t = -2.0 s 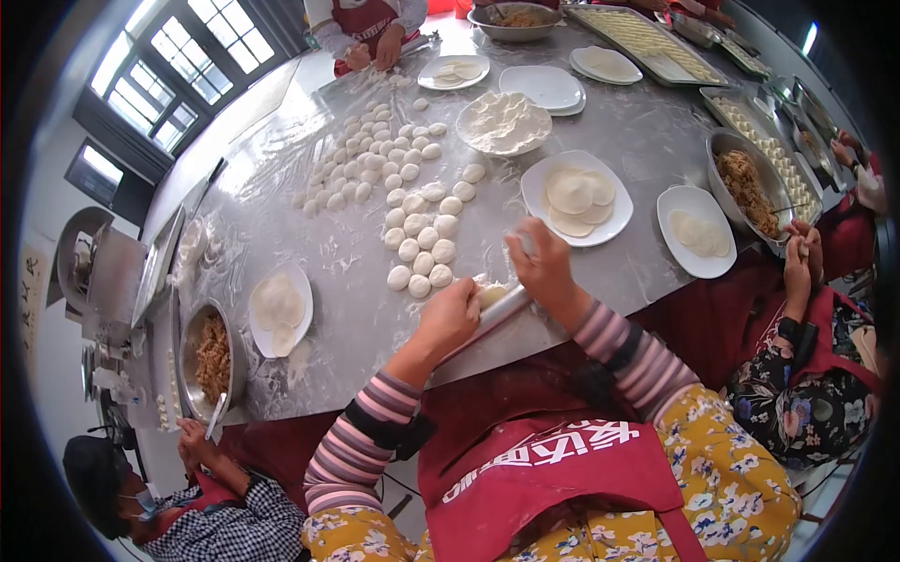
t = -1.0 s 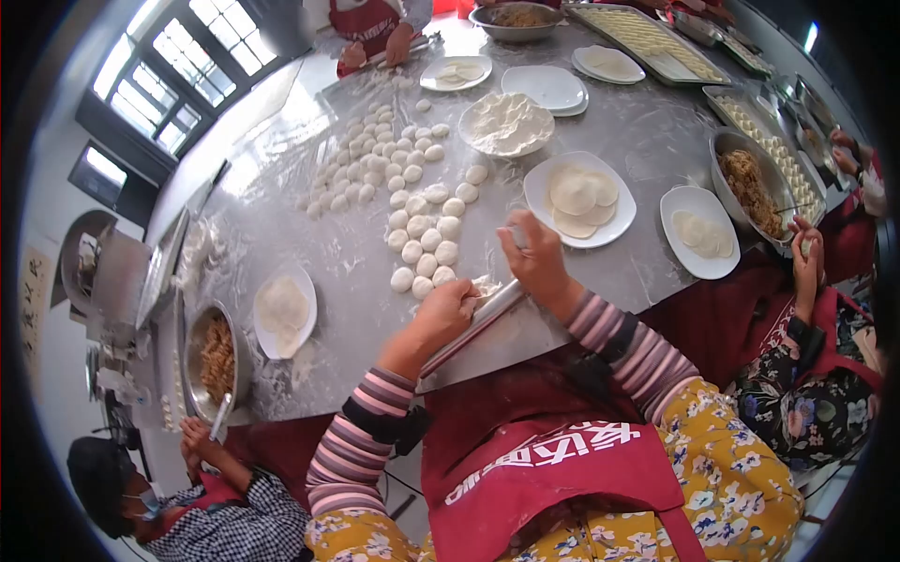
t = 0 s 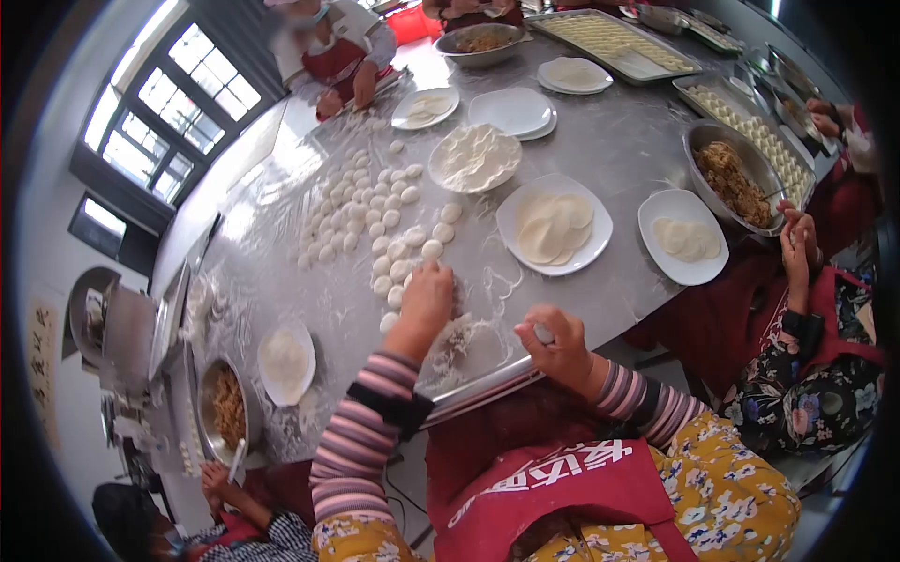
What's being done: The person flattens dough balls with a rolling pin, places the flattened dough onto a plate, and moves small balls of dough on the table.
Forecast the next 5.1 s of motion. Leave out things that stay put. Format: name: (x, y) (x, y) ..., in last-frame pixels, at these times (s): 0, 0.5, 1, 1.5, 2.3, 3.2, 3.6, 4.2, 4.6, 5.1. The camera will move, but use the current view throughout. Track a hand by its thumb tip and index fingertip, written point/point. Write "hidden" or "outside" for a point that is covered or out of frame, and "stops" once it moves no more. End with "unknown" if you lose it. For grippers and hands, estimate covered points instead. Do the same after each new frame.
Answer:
metal rolling pin with handle: (481, 389) (460, 376) (467, 358) (466, 363) (469, 354) (470, 357) (473, 357) (463, 362) (497, 379) (477, 388)
white dough piece: (429, 270) (475, 338) (484, 326) (481, 329) (480, 327) (483, 326) (484, 329) (471, 331) (532, 272) (558, 233)
left hand: (442, 291)/(444, 281) (469, 338)/(464, 333) (473, 332)/(467, 330) (468, 341)/(463, 339) (465, 331)/(462, 331) (473, 329)/(471, 329) (467, 334)/(466, 328) (462, 338)/(458, 339) (524, 255)/(526, 258) (432, 317)/(434, 303)
right hand: (519, 329)/(530, 318) (488, 297)/(496, 288) (480, 279)/(486, 270) (489, 288)/(497, 280) (479, 280)/(486, 269) (476, 276)/(483, 267) (486, 280)/(494, 274) (479, 275)/(487, 265) (516, 329)/(529, 315) (515, 324)/(527, 311)

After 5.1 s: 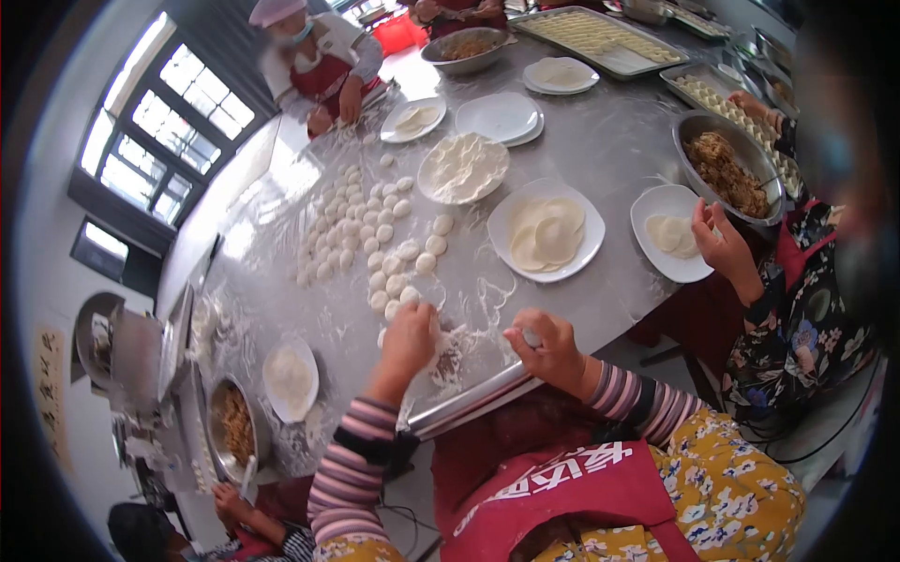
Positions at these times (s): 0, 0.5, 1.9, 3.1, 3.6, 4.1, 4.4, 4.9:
metal rolling pin with handle: (472, 399) (457, 381) (466, 398) (463, 366) (462, 367) (453, 369) (477, 399) (474, 402)
white dough piece: (426, 318) (468, 347) (476, 354) (476, 337) (475, 336) (464, 332) (483, 346) (520, 213)
white dough piece: (383, 373) (383, 373) (383, 373) (383, 373) (383, 373) (402, 362) (413, 355) (432, 344)
left hand: (429, 330)/(430, 316) (460, 346)/(453, 341) (461, 361)/(460, 357) (466, 340)/(462, 338) (462, 335)/(460, 335) (457, 340)/(454, 340) (476, 333)/(472, 331) (424, 355)/(425, 341)
right hand: (508, 334)/(518, 321) (475, 305)/(482, 296) (499, 317)/(508, 309) (464, 286)/(471, 278) (465, 286)/(471, 279) (462, 281)/(468, 273) (511, 337)/(521, 326) (510, 341)/(522, 328)

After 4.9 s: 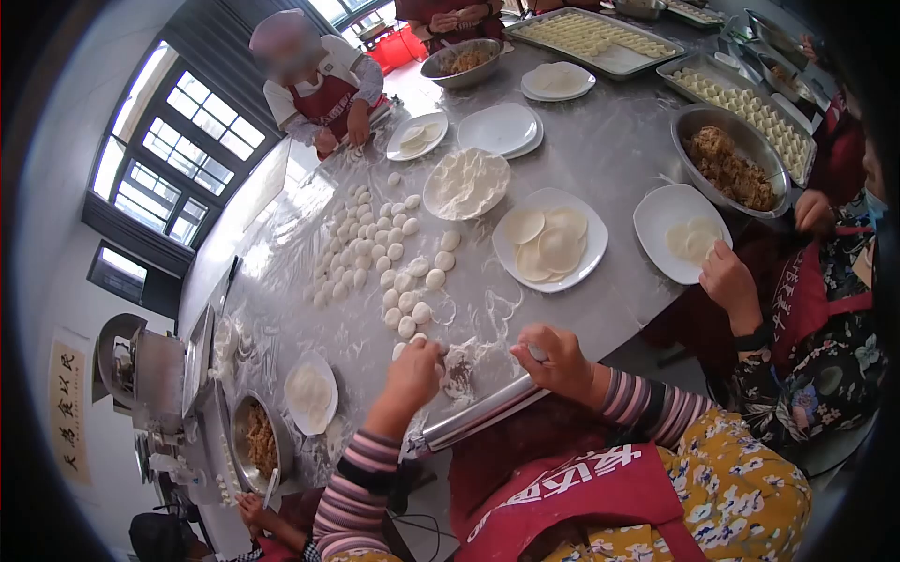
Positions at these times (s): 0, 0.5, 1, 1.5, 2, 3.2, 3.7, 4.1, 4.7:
metal rolling pin with handle: (481, 412) (472, 408) (470, 386) stops
white dough piece: (435, 360) (475, 365) (488, 352) (483, 345) (478, 349) (482, 344) stops
left hand: (436, 368)/(437, 354) (474, 359)/(461, 355) (477, 358)/(474, 355) stops
right hand: (514, 352)/(524, 339) (502, 338)/(510, 330) (480, 308)/(485, 301) (468, 299)/(472, 290) (464, 298)/(468, 289) (466, 301)/(471, 291) stops

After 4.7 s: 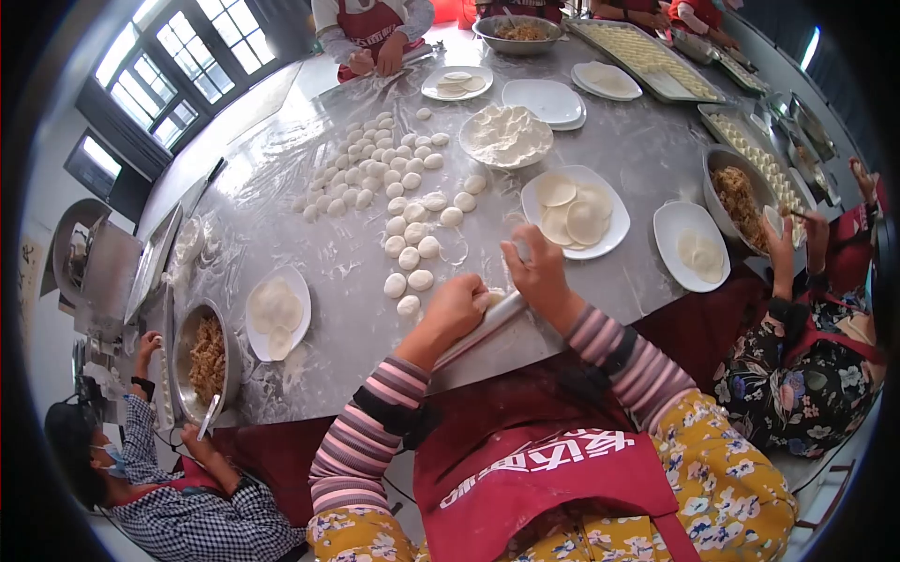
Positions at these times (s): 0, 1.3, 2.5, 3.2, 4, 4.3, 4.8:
metal rolling pin with handle: (482, 325) (510, 356) (481, 347) (477, 327) (485, 350) (484, 341) (486, 348)
white dough piece: (494, 296) (578, 215) stops
white dough piece: (451, 216) (465, 226) (486, 324) (490, 294) (493, 318) (493, 312) (492, 321)
left hand: (486, 298)/(478, 295) (475, 248)/(476, 227) (478, 314)/(473, 311) (479, 304)/(476, 301) (477, 318)/(471, 320) (478, 303)/(475, 304) (480, 305)/(478, 305)
right hand: (502, 242)/(512, 234) (547, 310)/(562, 296) (527, 272)/(539, 265) (505, 243)/(515, 235) (533, 279)/(546, 270) (522, 262)/(534, 254) (529, 276)/(540, 267)

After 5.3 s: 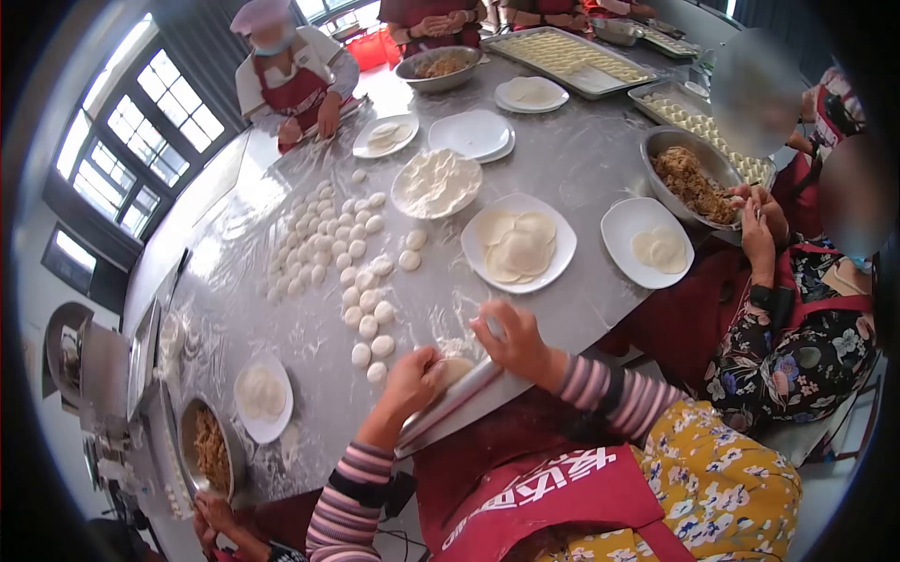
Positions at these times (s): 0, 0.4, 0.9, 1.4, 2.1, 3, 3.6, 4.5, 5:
metal rolling pin with handle: (453, 398) (470, 397) (481, 405) (469, 396) (442, 380) (453, 412) (446, 405) (451, 410) (452, 394)
white dough piece: (456, 370) (525, 235) stops
white dough piece: (382, 346) (391, 351) (402, 357) (451, 366) (450, 350) (453, 356) (450, 374) (451, 371) (454, 363)
left hand: (442, 363)/(439, 368) (450, 243)/(453, 244) (396, 358)/(391, 347) (445, 354)/(438, 352) (445, 353)/(440, 353) (440, 343)/(437, 342) (440, 367)/(436, 369) stops
right hand: (474, 323)/(483, 311) (486, 341)/(496, 326) (488, 343)/(498, 328) (492, 346)/(489, 334) (452, 301)/(460, 294) (491, 338)/(499, 328) (477, 322)/(485, 313) (481, 327)/(491, 317) (472, 315)/(480, 307)

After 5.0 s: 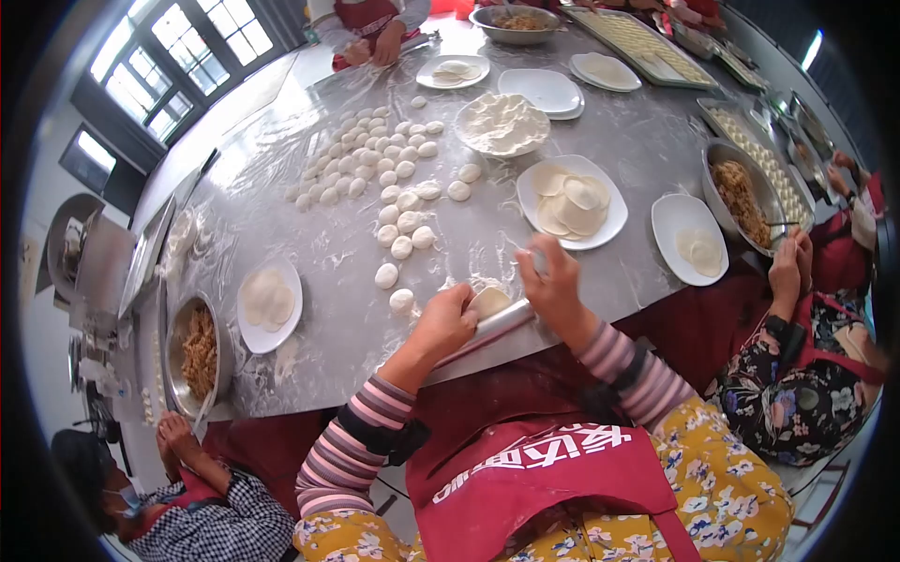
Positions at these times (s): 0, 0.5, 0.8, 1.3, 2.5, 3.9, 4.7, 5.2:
metal rolling pin with handle: (482, 332) (475, 326) (478, 341) (509, 347) (473, 327) (473, 356) (478, 342) (480, 337)
white dough piece: (488, 302) (483, 298) (480, 306) (562, 213) (568, 199) stops
white dough piece: (401, 299) (401, 299) (401, 299) hidden (477, 295) (476, 306) (484, 309) (488, 307)
left hand: (472, 308)/(469, 305) (468, 299)/(462, 301) (462, 290)/(452, 294) (548, 206)/(539, 204) (471, 291)/(465, 291) (466, 302)/(459, 302) (472, 304)/(467, 307) (472, 309)/(467, 309)
right hand: (522, 255)/(533, 248) (512, 243)/(523, 235) (527, 269)/(540, 260) (538, 292)/(553, 279) (509, 245)/(520, 236) (541, 293)/(555, 286) (525, 264)/(537, 253) (524, 262)/(535, 255)

